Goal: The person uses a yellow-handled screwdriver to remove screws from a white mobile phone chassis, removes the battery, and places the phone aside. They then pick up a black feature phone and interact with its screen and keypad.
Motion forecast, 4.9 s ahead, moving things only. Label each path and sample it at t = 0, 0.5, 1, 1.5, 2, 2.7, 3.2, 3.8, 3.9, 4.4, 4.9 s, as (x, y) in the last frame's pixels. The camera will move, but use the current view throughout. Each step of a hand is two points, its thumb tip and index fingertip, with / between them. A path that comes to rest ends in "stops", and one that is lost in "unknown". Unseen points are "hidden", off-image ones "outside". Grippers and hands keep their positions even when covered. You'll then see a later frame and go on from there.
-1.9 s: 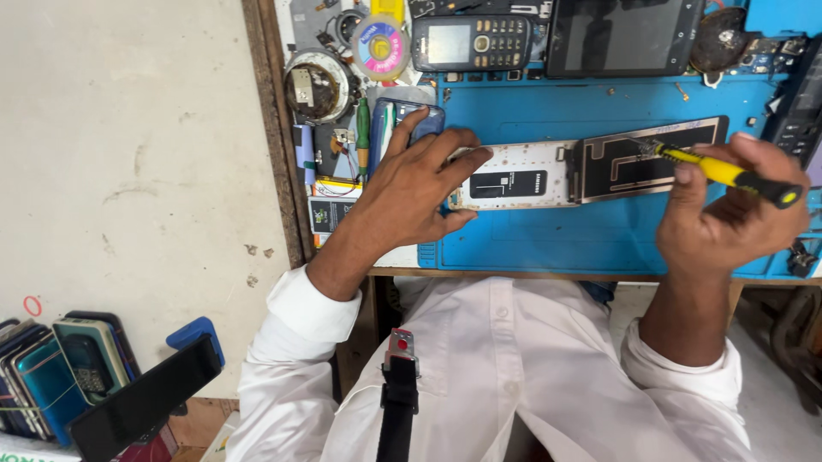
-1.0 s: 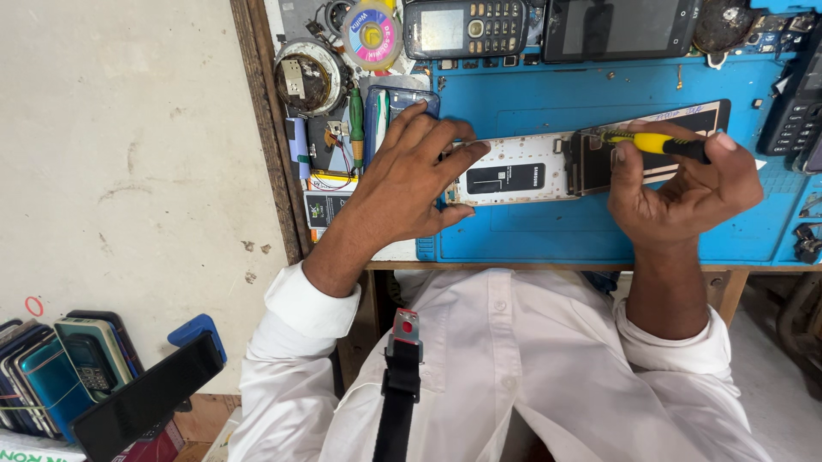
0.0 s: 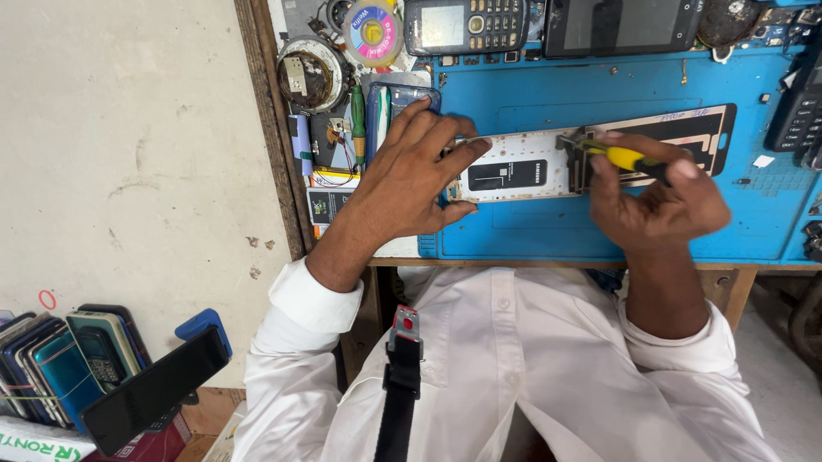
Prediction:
yellow and black screwdriver: (623, 157) (574, 147) (542, 148) (562, 141) (568, 141) (551, 138) (571, 119) (519, 63) (529, 73) (493, 111) (514, 68)
white phone chassis with attached display: (516, 167) (507, 170) (503, 170) (504, 173) (500, 180) (500, 180) (500, 180) (500, 180) (500, 180) (508, 173) (504, 172)
left hand: (469, 215)/(485, 149) (464, 217)/(484, 149) (464, 217)/(482, 149) (462, 218)/(482, 149) (480, 186)/(473, 134) (424, 126)/(428, 81) (433, 126)/(421, 125) (437, 124)/(423, 110) (436, 124)/(427, 101) (446, 131)/(438, 112) (457, 156)/(450, 140)
right hand: (597, 155)/(677, 165) (551, 149)/(616, 138) (529, 156)/(565, 139) (537, 146)/(586, 127) (544, 149)/(605, 135) (525, 145)/(585, 132) (544, 122)/(625, 115) (504, 78)/(562, 48) (509, 84)/(570, 53) (483, 123)/(539, 103) (492, 101)/(571, 10)

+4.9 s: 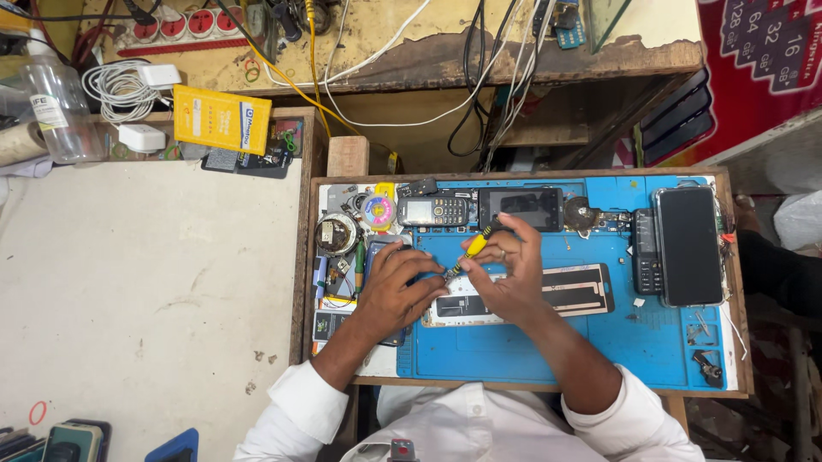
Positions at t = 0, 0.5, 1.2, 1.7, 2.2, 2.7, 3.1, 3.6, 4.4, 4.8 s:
yellow and black screwdriver: (477, 245) (483, 241) (471, 254) (462, 264) (467, 263) (469, 264) (471, 266) (473, 268) (465, 266) (464, 270)
left hand: (444, 295)/(440, 284) (438, 296)/(445, 285) (443, 307)/(444, 302) (444, 310)/(441, 302) (444, 308)/(441, 294) (444, 294)/(441, 292) (446, 295)/(442, 293) (445, 294)/(441, 291) (444, 291)/(448, 286) (449, 299)/(449, 274)
right hand: (465, 263)/(502, 220) (470, 258)/(507, 209) (461, 274)/(486, 222) (455, 280)/(476, 232) (455, 278)/(486, 243) (458, 277)/(487, 249) (460, 276)/(490, 248) (465, 284)/(492, 252) (458, 278)/(477, 247) (458, 279)/(479, 253)

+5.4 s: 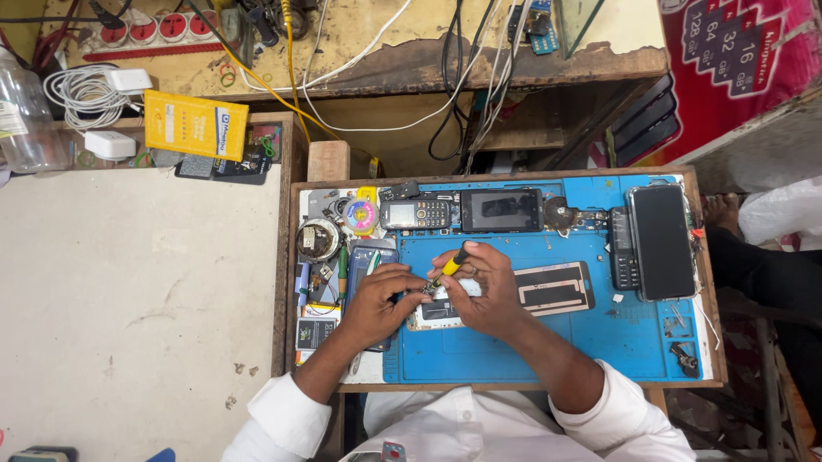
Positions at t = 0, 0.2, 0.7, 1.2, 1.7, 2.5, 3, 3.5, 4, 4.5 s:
yellow and black screwdriver: (451, 267) (450, 272) (456, 270) (458, 261) (453, 257) (463, 264) (522, 277) (486, 278) (487, 283) (494, 284)
left hand: (428, 300)/(428, 293) (430, 301)/(427, 289) (424, 295)/(422, 287) (421, 300)/(423, 302) (420, 303)/(426, 301) (427, 302)/(437, 282) (445, 346)/(451, 285) (445, 341)/(447, 280) (442, 340)/(448, 279) (433, 342)/(438, 281)
right hand: (446, 280)/(468, 248) (442, 287)/(465, 254) (445, 283)/(480, 254) (445, 278)/(478, 235) (445, 277)/(469, 223) (452, 276)/(486, 233) (509, 278)/(546, 265) (478, 283)/(505, 270) (479, 286)/(500, 272) (483, 289)/(506, 271)

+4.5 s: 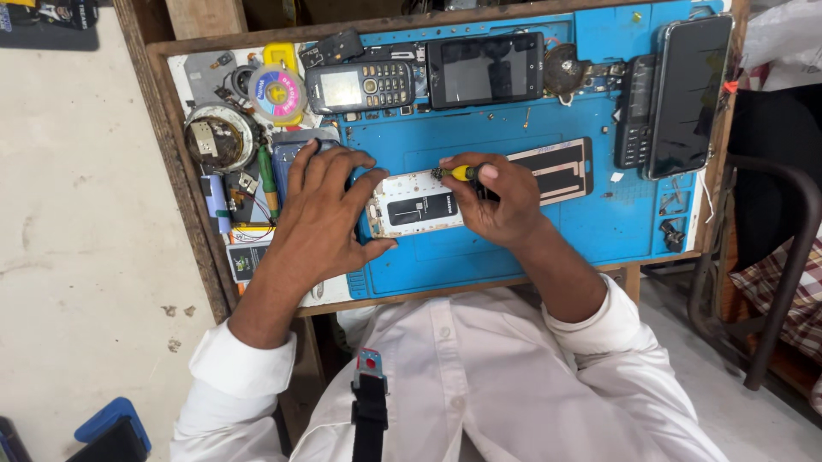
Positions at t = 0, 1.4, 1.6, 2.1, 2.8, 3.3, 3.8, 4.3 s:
yellow and black screwdriver: (462, 173) (453, 167) (454, 165) (435, 179) (411, 185) (426, 185) (426, 184) (431, 188)
white phone chassis with attached display: (423, 201) (415, 208) (416, 208) (426, 209) (431, 204) (437, 204) stops
left hand: (386, 249)/(383, 172) (381, 260)/(378, 184) (381, 261)/(378, 186) (380, 261)/(379, 186) (406, 214)/(391, 161) (413, 221)/(405, 172) (416, 215)/(408, 172) (410, 206)/(406, 169)
right hand: (445, 177)/(482, 160) (439, 175)/(477, 158) (439, 174)/(481, 152) (426, 188)/(448, 170) (409, 196)/(426, 189) (410, 202)/(436, 189) stops

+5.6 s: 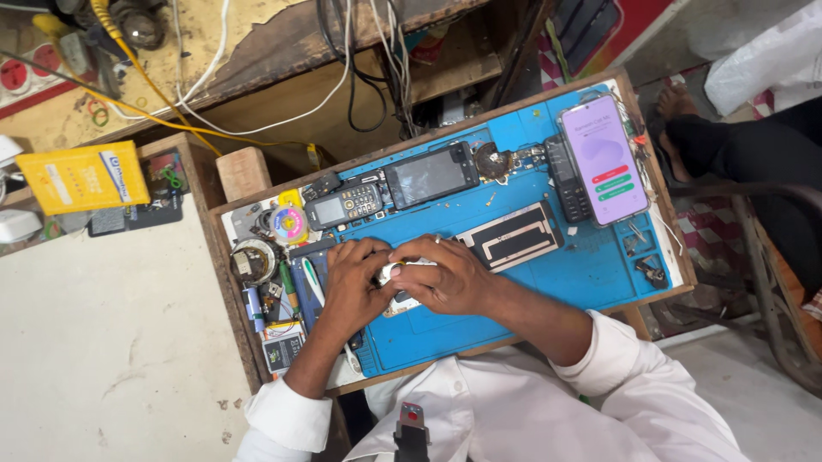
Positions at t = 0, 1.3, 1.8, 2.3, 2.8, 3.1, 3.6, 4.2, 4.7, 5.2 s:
yellow and black screwdriver: (398, 267) (398, 264) (396, 265) (395, 268) (400, 264) (408, 259) (417, 252) (382, 258) (391, 254) (392, 253)
left hand: (400, 282)/(395, 261) (401, 289)/(395, 261) (400, 287)/(395, 259) (398, 272)/(394, 262) (397, 274)/(396, 259) (386, 312)/(380, 264) (390, 329)/(369, 278) stops
right hand: (396, 284)/(399, 270) (392, 284)/(401, 265) (391, 285)/(397, 264) (391, 284)/(396, 268) (396, 273)/(402, 265) (407, 269)/(411, 260) (416, 260)/(426, 241) (382, 262)/(385, 240) (392, 259)/(394, 238) (392, 260)/(397, 239)

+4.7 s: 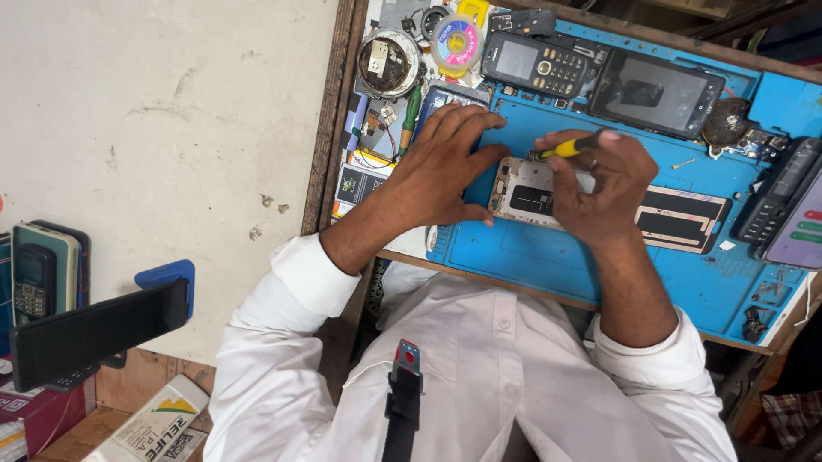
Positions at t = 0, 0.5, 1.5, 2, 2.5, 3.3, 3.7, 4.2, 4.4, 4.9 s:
yellow and black screwdriver: (566, 149) (568, 148) (552, 157) (549, 149) (534, 158) (528, 150) (524, 156) (530, 145) (553, 166) (521, 198)
white phone chassis with attached display: (547, 195) (546, 194) (544, 192) (545, 194) (543, 193) (558, 189) (556, 188) (562, 188) (554, 187) (546, 185)
right hand: (553, 154)/(602, 133) (551, 155)/(603, 135) (538, 167)/(581, 142) (534, 156)/(584, 138) (517, 167)/(548, 151) (518, 172)/(545, 158) (507, 177)/(536, 159) (529, 162)/(537, 151) (544, 172)/(578, 151) (510, 204)/(546, 185)

